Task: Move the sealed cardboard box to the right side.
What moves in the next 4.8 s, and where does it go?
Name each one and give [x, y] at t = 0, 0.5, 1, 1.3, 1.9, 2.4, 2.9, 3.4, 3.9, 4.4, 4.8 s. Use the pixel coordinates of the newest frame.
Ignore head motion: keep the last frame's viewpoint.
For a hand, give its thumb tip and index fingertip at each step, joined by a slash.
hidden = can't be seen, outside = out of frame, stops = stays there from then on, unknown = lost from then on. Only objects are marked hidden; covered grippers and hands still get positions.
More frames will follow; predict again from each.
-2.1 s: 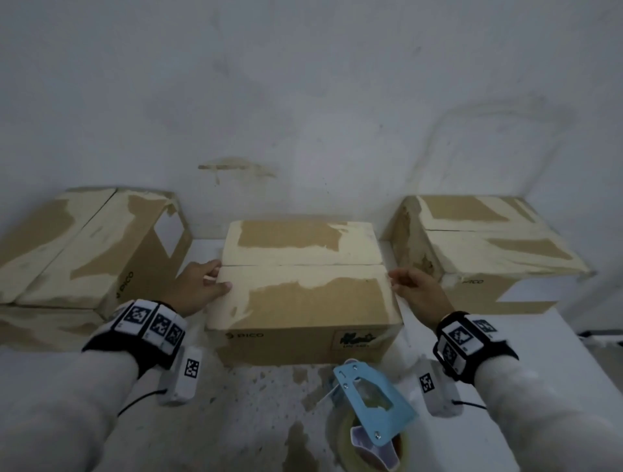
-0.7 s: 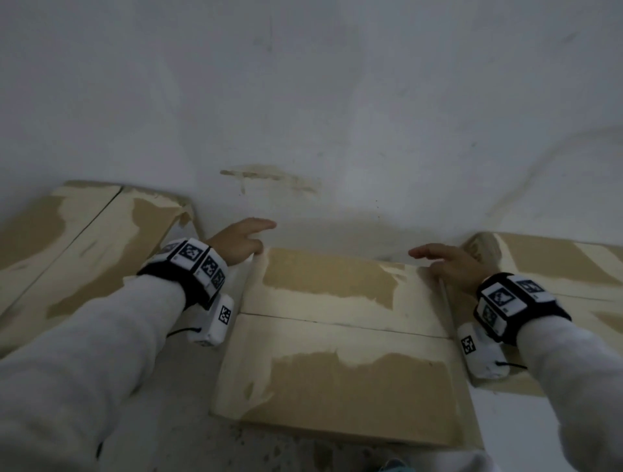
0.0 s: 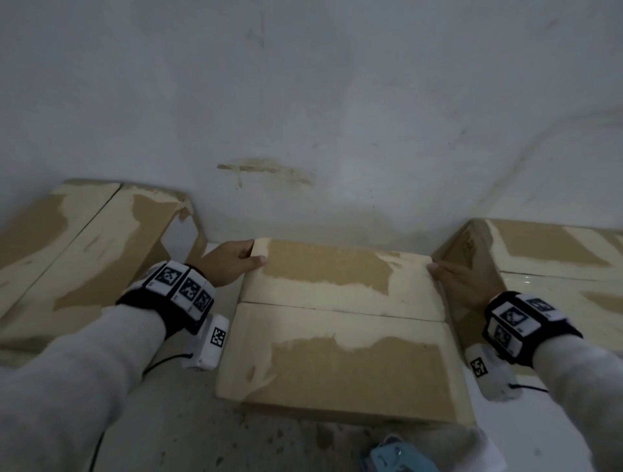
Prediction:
left hand: [263, 256]/[268, 243] [265, 264]/[266, 252] [267, 351]/[256, 300] [271, 341]/[258, 302] [254, 341]/[245, 303] [224, 341]/[224, 322] [224, 339]/[217, 344] [230, 325]/[236, 328] [238, 325]/[235, 313] [234, 327]/[233, 314] [255, 299]/[266, 278]
right hand: [422, 263]/[419, 263] [426, 278]/[419, 275] [444, 352]/[430, 340] [450, 357]/[424, 335] [434, 345]/[440, 316] [445, 372]/[452, 346] [455, 370]/[469, 384] [458, 353]/[456, 389] [456, 348]/[449, 354] [454, 350]/[454, 352] [428, 322]/[427, 299]

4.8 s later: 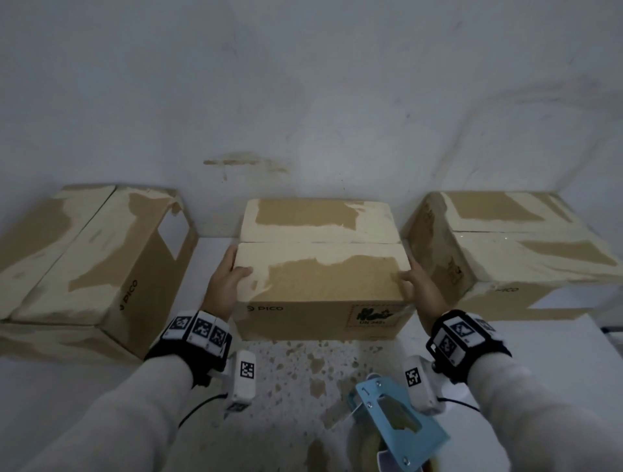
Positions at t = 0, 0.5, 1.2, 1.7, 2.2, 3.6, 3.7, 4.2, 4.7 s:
sealed cardboard box with black stamp: [320, 269] [320, 269] [320, 269] [320, 269] [322, 272] [378, 254] stops
cardboard box with white label: [90, 271] [90, 271] [90, 271] [90, 271] [90, 271] [90, 271] [90, 271] [87, 272] [117, 287]
left hand: [246, 268]/[254, 250] [256, 262]/[242, 243] [328, 268]/[307, 234] [286, 272]/[266, 239] [299, 332]/[283, 249] [264, 288]/[244, 246] [219, 296]/[195, 246] [75, 349]/[59, 269] [145, 348]/[144, 289]
right hand: [392, 271]/[393, 257] [397, 255]/[400, 249] [300, 275]/[302, 241] [352, 270]/[364, 241] [342, 330]/[349, 260] [291, 301]/[282, 265] [242, 310]/[233, 272] [83, 345]/[79, 290] [185, 318]/[161, 290]

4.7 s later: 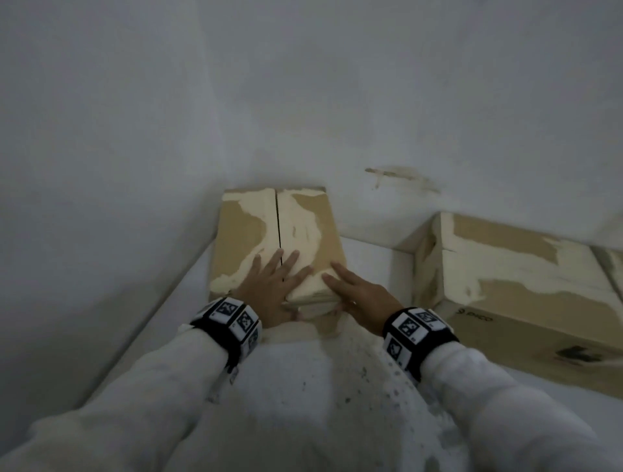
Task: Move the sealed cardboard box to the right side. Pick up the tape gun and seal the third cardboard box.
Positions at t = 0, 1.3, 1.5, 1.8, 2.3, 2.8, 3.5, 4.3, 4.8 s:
cardboard box with white label: [277, 261] [337, 344] [324, 342] stops
blue tape gun with tape roll: hidden outside outside outside [523, 310] [355, 237] [297, 230] [291, 237] [292, 242]
left hand: [308, 321]/[310, 270] [424, 401]/[399, 343] [409, 382]/[385, 328] [412, 379]/[386, 329] [337, 250]/[342, 286] [298, 248]/[305, 257] [254, 244]/[246, 236] [259, 262]/[259, 268] [267, 283]/[269, 263]
right hand: [342, 305]/[326, 275] outside/[537, 448] outside/[534, 432] [581, 437]/[532, 387] [444, 332]/[444, 322] [350, 289]/[358, 289] [313, 284]/[318, 294] [310, 290]/[317, 298] [310, 290]/[313, 285]

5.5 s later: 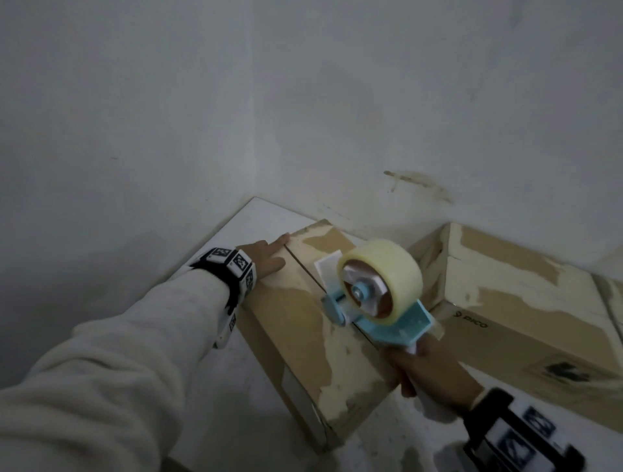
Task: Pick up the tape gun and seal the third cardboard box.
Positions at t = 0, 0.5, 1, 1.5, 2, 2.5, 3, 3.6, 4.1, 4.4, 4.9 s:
cardboard box with white label: [324, 329] [324, 329] [324, 329] [324, 329] [324, 329] [324, 329] [324, 329] [303, 270] [308, 286] [316, 287] [316, 287]
blue tape gun with tape roll: [376, 294] [353, 265] [336, 243] [385, 294] [392, 296] [410, 330] [394, 319] [443, 297] [413, 263] [377, 249] [359, 272]
left hand: [282, 261]/[286, 234] [315, 289]/[292, 236] [336, 321]/[300, 269] [336, 325]/[326, 262] [334, 325]/[348, 283] [354, 307]/[347, 272] [347, 300]/[341, 265] [356, 314]/[344, 271] [310, 330]/[318, 294] [287, 217]/[320, 260] [291, 264]/[301, 275]
right hand: [381, 349]/[382, 356] [353, 309]/[353, 317] [338, 290]/[348, 306] [381, 352]/[388, 350] [393, 357]/[408, 359] [412, 396]/[417, 391] [395, 380]/[402, 380] [436, 356]/[451, 363] [401, 323]/[422, 339] [370, 314]/[388, 322] [355, 332]/[375, 340]

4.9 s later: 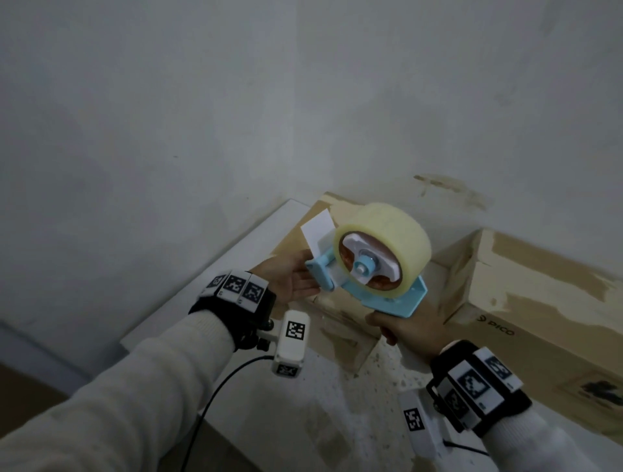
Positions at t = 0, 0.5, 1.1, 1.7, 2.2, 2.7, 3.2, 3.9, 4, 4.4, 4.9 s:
blue tape gun with tape roll: [375, 261] [358, 268] [358, 283] [351, 281] [352, 281] [346, 276] [435, 331] [456, 343] [459, 343] [447, 352] [432, 347]
left hand: [315, 252]/[324, 265] [297, 272]/[307, 276] [249, 263]/[244, 254] [252, 271]/[250, 269] [245, 267]/[233, 267] [292, 285]/[290, 249] [318, 291]/[287, 247] [375, 327]/[363, 282] [378, 329]/[364, 282] [372, 328]/[364, 282] [364, 324]/[351, 287]
right hand: [369, 316]/[385, 323] [356, 316]/[366, 315] [354, 326]/[361, 326] [353, 325]/[355, 324] [352, 325]/[353, 320] [355, 328]/[352, 318] [449, 387]/[470, 400] [467, 401]/[479, 400] [472, 406]/[485, 407] [467, 409]/[471, 403] [444, 406]/[451, 405]

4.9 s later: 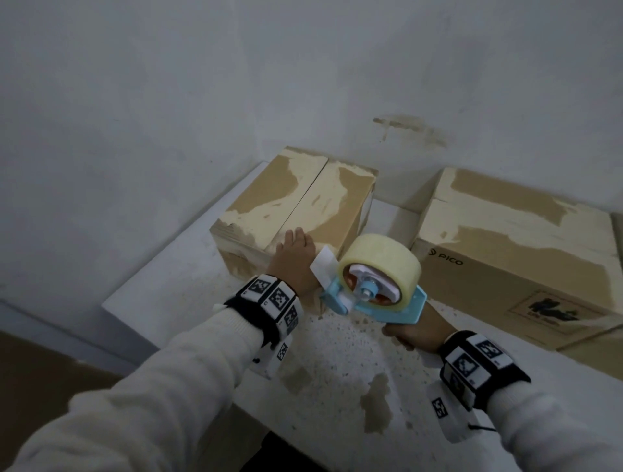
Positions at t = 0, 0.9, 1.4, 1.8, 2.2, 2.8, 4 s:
cardboard box with white label: [295, 226] [295, 232] [287, 238] [287, 249] stops
blue tape gun with tape roll: [376, 280] [407, 265] [412, 209] [405, 171] [401, 162] [391, 163] [393, 200]
left hand: [315, 267]/[304, 234] [308, 292]/[308, 227] [231, 291]/[265, 241] [337, 162]/[326, 202] [345, 168]/[347, 171] [342, 148]/[334, 133] [330, 147]/[325, 166]
right hand: [388, 332]/[390, 328] [407, 318]/[417, 321] [405, 271]/[417, 279] [389, 231]/[397, 235] [380, 215]/[387, 218] [373, 210]/[379, 209] [372, 229]/[380, 232]

